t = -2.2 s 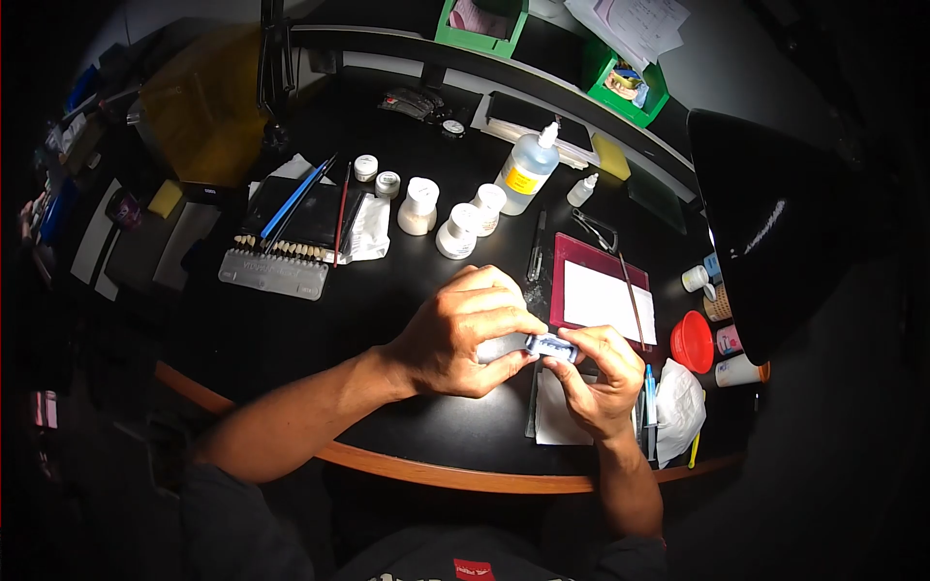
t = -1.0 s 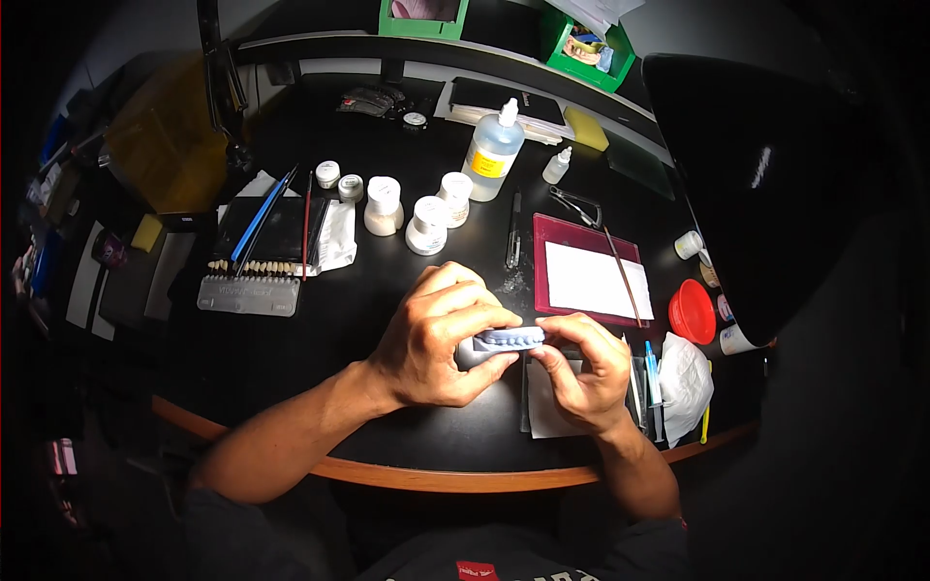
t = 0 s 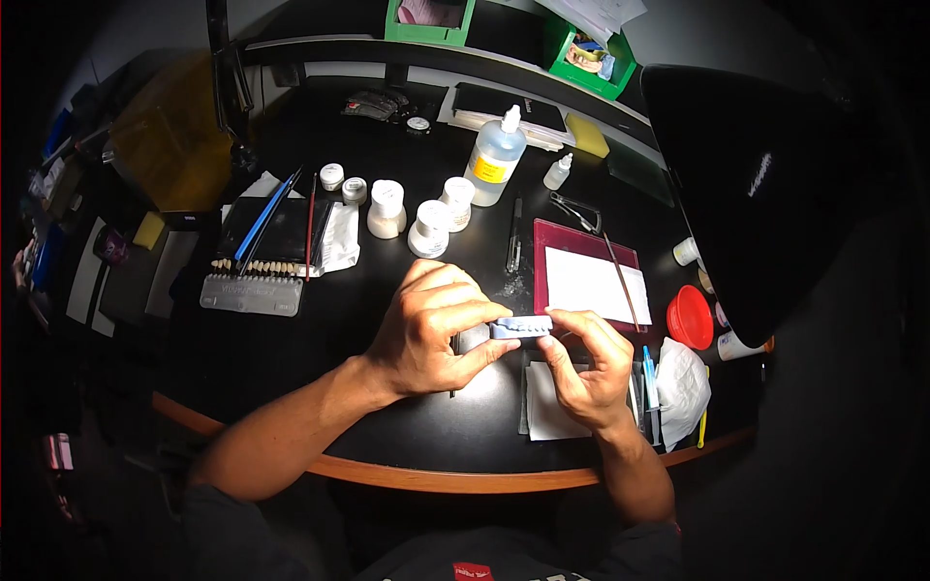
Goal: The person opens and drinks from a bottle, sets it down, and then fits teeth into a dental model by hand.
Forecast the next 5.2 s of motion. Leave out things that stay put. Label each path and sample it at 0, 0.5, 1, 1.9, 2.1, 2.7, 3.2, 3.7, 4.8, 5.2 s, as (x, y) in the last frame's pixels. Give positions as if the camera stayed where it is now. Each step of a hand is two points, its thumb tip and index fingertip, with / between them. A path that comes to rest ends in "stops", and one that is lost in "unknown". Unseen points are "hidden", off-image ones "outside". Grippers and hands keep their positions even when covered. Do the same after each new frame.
blue dental model: (520, 327) (521, 323) (522, 325) (522, 332) (521, 332) (517, 334) (516, 335) (513, 330) (509, 348) (511, 350)
left hand: (508, 347)/(501, 318) (505, 347)/(492, 318) (505, 350)/(487, 324) (508, 355)/(492, 328) (507, 355)/(491, 328) (491, 348)/(492, 319) (491, 350)/(490, 323) (495, 348)/(490, 323) (511, 367)/(500, 337) (507, 371)/(504, 338)
right hand: (539, 340)/(546, 312) (538, 341)/(548, 315) (538, 341)/(547, 317) (540, 340)/(545, 306) (539, 339)/(544, 306) (532, 348)/(543, 320) (532, 348)/(541, 319) (532, 340)/(541, 314) (518, 356)/(516, 326) (517, 359)/(516, 329)

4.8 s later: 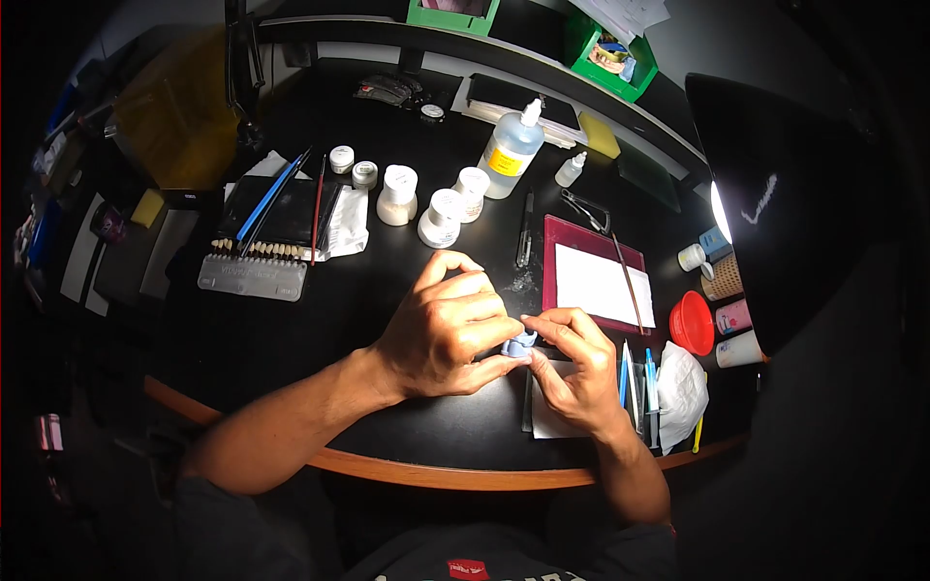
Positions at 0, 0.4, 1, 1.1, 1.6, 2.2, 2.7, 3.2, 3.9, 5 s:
blue dental model: (519, 344) (520, 347) (520, 351) (520, 351) (518, 346) (521, 332) (522, 330) (522, 334) (533, 323) (528, 328)
slim metal carving tool: (459, 388) (459, 388) (459, 388) (459, 388) (459, 388) (459, 388) (459, 388) (459, 388) (463, 328) (440, 352)
left hand: (521, 363)/(513, 332) (516, 368)/(516, 334) (516, 370)/(510, 340) (517, 369)/(508, 343) (515, 363)/(507, 335) (514, 350)/(506, 319) (516, 349)/(504, 318) (512, 353)/(505, 323) (468, 321)/(458, 293) (460, 289)/(474, 289)
right hand: (526, 353)/(527, 322) (525, 355)/(527, 325) (522, 358)/(523, 327) (523, 360)/(522, 328) (523, 356)/(529, 329) (530, 347)/(541, 322) (528, 348)/(541, 321) (527, 350)/(539, 321) (537, 341)/(552, 319) (532, 345)/(545, 324)

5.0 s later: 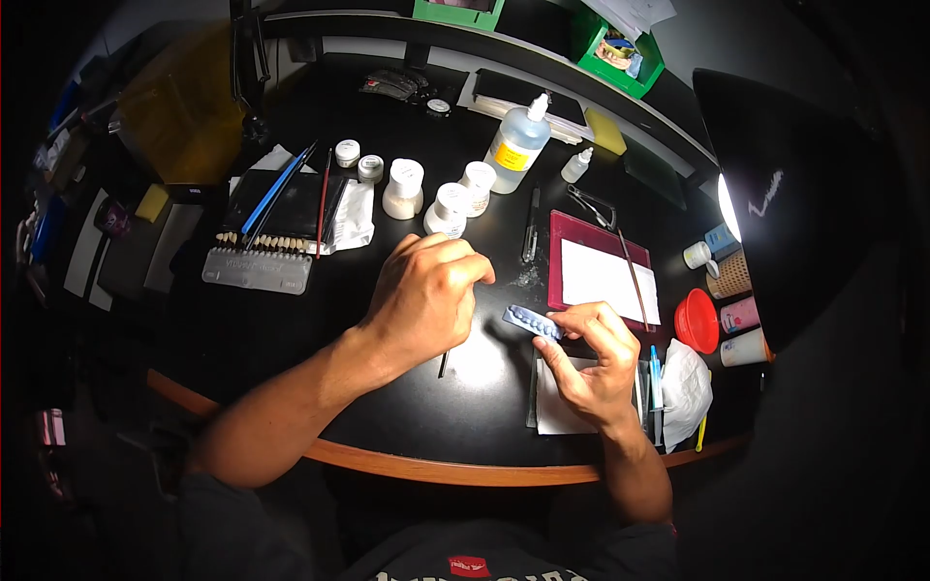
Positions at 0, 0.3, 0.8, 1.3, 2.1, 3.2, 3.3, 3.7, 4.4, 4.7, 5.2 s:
blue dental model: (533, 322) (532, 324) (531, 326) (536, 328) (520, 339) (522, 349) (528, 343) (520, 336) stops
small pale scrap: hidden (471, 322) (484, 294) hidden hidden hidden hidden hidden hidden hidden hidden
left hand: (465, 283)/(480, 283) (471, 329)/(471, 316) (478, 289)/(473, 291) (455, 261)/(448, 262) (146, 520)/(141, 508) (421, 512)/(442, 475) (477, 411)/(503, 362) (512, 362)/(531, 311) (508, 345)/(512, 310) (507, 350)/(516, 316) (508, 353)/(512, 323)
right hand: (538, 340)/(551, 318) (536, 343)/(549, 322) (535, 343)/(548, 321) (543, 342)/(557, 322) (540, 357)/(543, 336) (527, 363)/(538, 344) (531, 354)/(545, 334) (531, 352)/(544, 326) (531, 346)/(544, 316) stops

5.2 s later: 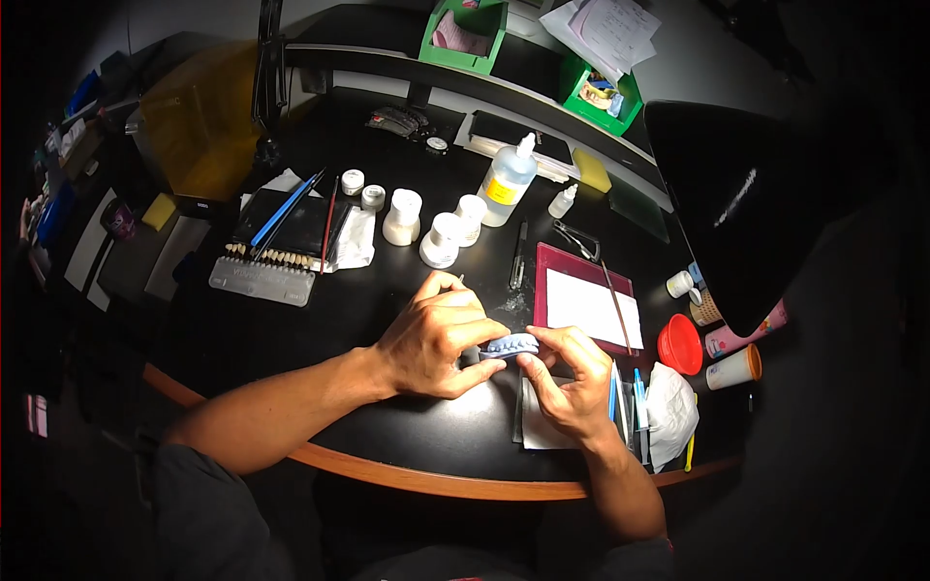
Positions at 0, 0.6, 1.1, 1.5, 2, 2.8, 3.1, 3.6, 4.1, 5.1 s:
right hand: (518, 358)/(528, 330) (517, 358)/(527, 334) (514, 360)/(526, 345) (512, 363)/(522, 352) (511, 364)/(520, 351) (520, 363)/(529, 337) (516, 363)/(527, 338) (517, 364)/(528, 347) (517, 364)/(527, 351) (540, 355)/(528, 352)

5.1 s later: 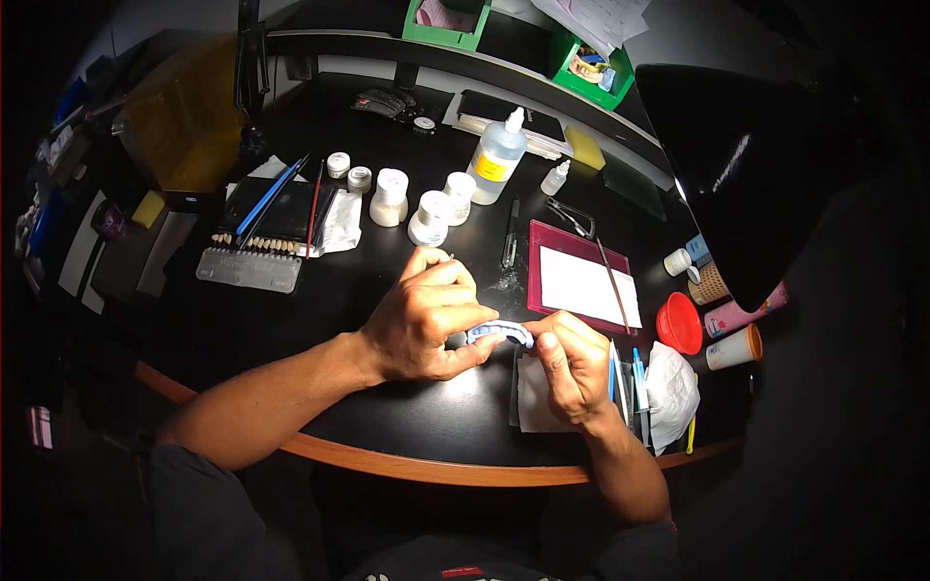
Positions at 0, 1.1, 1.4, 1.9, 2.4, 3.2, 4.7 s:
right hand: (535, 334)/(522, 332) (512, 347)/(520, 330) (515, 344)/(521, 329) (515, 344)/(519, 327) (516, 339)/(523, 315) (515, 343)/(522, 317) (511, 347)/(519, 323)

